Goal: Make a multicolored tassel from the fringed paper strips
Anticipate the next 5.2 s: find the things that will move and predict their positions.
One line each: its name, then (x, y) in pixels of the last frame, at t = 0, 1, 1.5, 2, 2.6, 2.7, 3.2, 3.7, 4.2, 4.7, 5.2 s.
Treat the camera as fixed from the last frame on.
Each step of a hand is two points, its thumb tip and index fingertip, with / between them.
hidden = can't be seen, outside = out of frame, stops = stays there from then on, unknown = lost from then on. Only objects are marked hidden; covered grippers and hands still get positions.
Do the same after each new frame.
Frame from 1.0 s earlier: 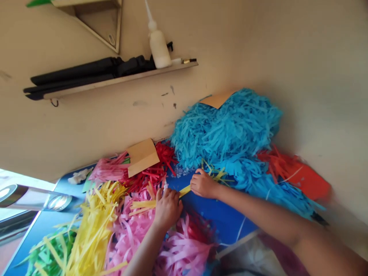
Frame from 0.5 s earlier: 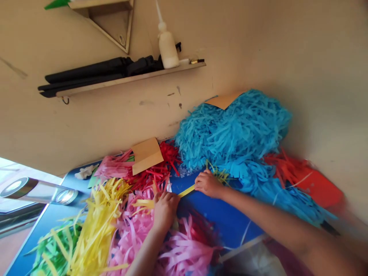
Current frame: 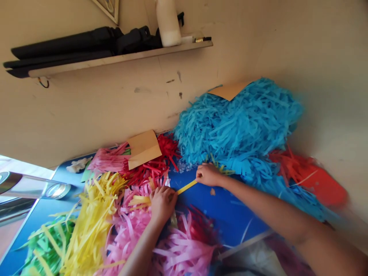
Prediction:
yellow fringed paper strip: (185, 188) (186, 187) (186, 189) (187, 188) (186, 188) (185, 188) (204, 218) (222, 239) (213, 238) (201, 239) (188, 227)
left hand: (176, 192)/(175, 195) (182, 189)/(184, 191) (177, 194)/(180, 194) (178, 191)/(180, 191) (183, 189)/(186, 192) (181, 189)/(184, 191) (182, 209)/(189, 209) (180, 217)/(189, 214) (188, 219)/(192, 222) (188, 218)/(192, 219) (190, 212)/(192, 215)
right hand: (197, 179)/(199, 180) (191, 182)/(193, 182) (195, 184)/(196, 184) (196, 180)/(199, 180) (188, 186)/(190, 186) (188, 185)/(188, 187) (189, 212)/(188, 208) (191, 213)/(191, 206) (194, 222)/(198, 216) (194, 209)/(197, 206) (192, 206)/(193, 203)

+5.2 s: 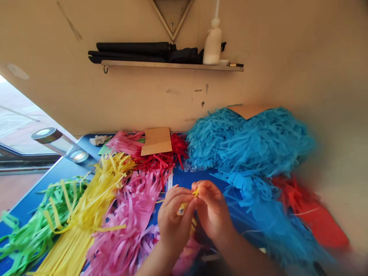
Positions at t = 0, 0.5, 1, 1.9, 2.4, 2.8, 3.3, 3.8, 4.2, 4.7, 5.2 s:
yellow fringed paper strip: (191, 207) (170, 212) (172, 209) (185, 215) (187, 213) (188, 214) (187, 213) (187, 214) (186, 212) (188, 212) (189, 211)
left hand: (194, 196)/(196, 200) (165, 192)/(163, 196) (174, 192)/(173, 191) (186, 196)/(189, 198) (188, 198)/(191, 201) (190, 199)/(193, 201) (192, 204)/(194, 206) (194, 204)/(196, 206) (194, 205)/(197, 207) (197, 208)/(198, 207) (196, 209)/(198, 206)
right hand: (200, 189)/(199, 190) (193, 172)/(191, 171) (184, 185)/(184, 186) (191, 196)/(191, 194) (192, 198)/(192, 197) (196, 199)/(195, 198) (199, 205)/(197, 206) (201, 204)/(199, 205) (201, 204)/(200, 204) stops

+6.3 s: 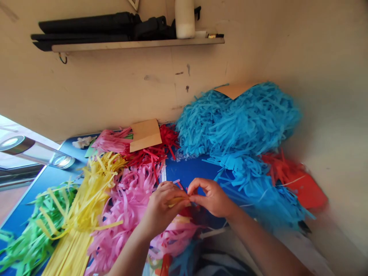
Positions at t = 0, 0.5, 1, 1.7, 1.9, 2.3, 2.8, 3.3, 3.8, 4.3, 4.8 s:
yellow fringed paper strip: (178, 204) (174, 207) (175, 203) (178, 202) (179, 204) (180, 205) (179, 205) (178, 210) (169, 202) (162, 195) (181, 218)
thin white string: (245, 205) (245, 205) (245, 205) (245, 205) (245, 205) (245, 205) (245, 205) (246, 203) (251, 195) (274, 192) (196, 194)
left hand: (190, 199)/(189, 200) (175, 192)/(174, 191) (175, 193)/(175, 190) (184, 197)/(188, 198) (185, 197)/(190, 199) (186, 198)/(189, 199) (190, 197)/(191, 199) (195, 204)/(195, 204) unknown
right hand: (188, 198)/(188, 197) (193, 192)/(189, 192) (186, 181)/(181, 181) (192, 194)/(189, 196) (193, 195)/(190, 197) (193, 195)/(190, 198) (192, 197)/(189, 201) (217, 226)/(217, 225) (347, 188)/(343, 188) outside (199, 197)/(201, 214)

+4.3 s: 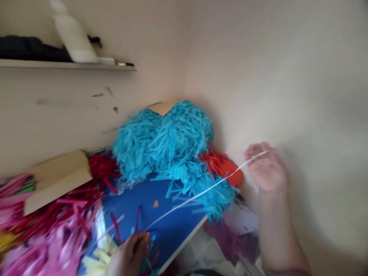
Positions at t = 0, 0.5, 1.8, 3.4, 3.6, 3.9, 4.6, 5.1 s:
yellow fringed paper strip: (106, 255) (129, 275) outside outside stops
thin white string: (204, 192) (130, 237) (128, 261) hidden hidden hidden hidden hidden
left hand: (149, 238)/(149, 243) (114, 255)/(118, 252) (131, 259)/(125, 263) unknown
right hand: (273, 148)/(270, 146) (133, 239)/(141, 258) (133, 247)/(137, 257) unknown

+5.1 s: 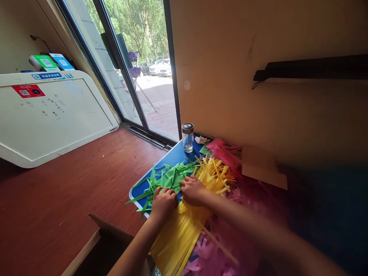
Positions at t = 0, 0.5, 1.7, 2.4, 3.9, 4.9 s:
green fringed paper strip: hidden (176, 183) (176, 190) (159, 172) (294, 193) outside
left hand: (175, 196)/(177, 201) (169, 193)/(171, 195) (175, 189)/(172, 190) (146, 150)/(147, 154) (296, 212)/(292, 197) (323, 273)/outside
right hand: (183, 194)/(183, 193) (192, 175)/(191, 174) (180, 190)/(178, 190) (169, 214)/(174, 197) (281, 171)/(264, 171) outside

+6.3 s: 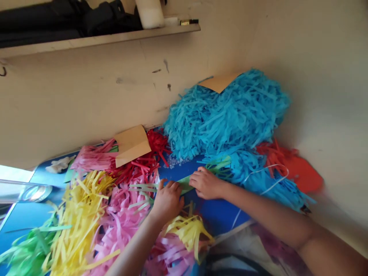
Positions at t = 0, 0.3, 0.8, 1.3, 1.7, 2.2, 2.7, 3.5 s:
left hand: (182, 196)/(182, 193) (179, 190)/(180, 190) (173, 185)/(173, 190) (173, 183)/(171, 184) (179, 186)/(179, 187) (173, 184)/(175, 186) (173, 180)/(171, 185) (179, 182)/(180, 182)
right hand: (195, 189)/(193, 187) (194, 185)/(191, 181) (191, 177)/(196, 179) (193, 174)/(196, 172) (189, 178)/(192, 181) (193, 176)/(195, 177) (194, 173)/(197, 175) (188, 175)/(191, 176)

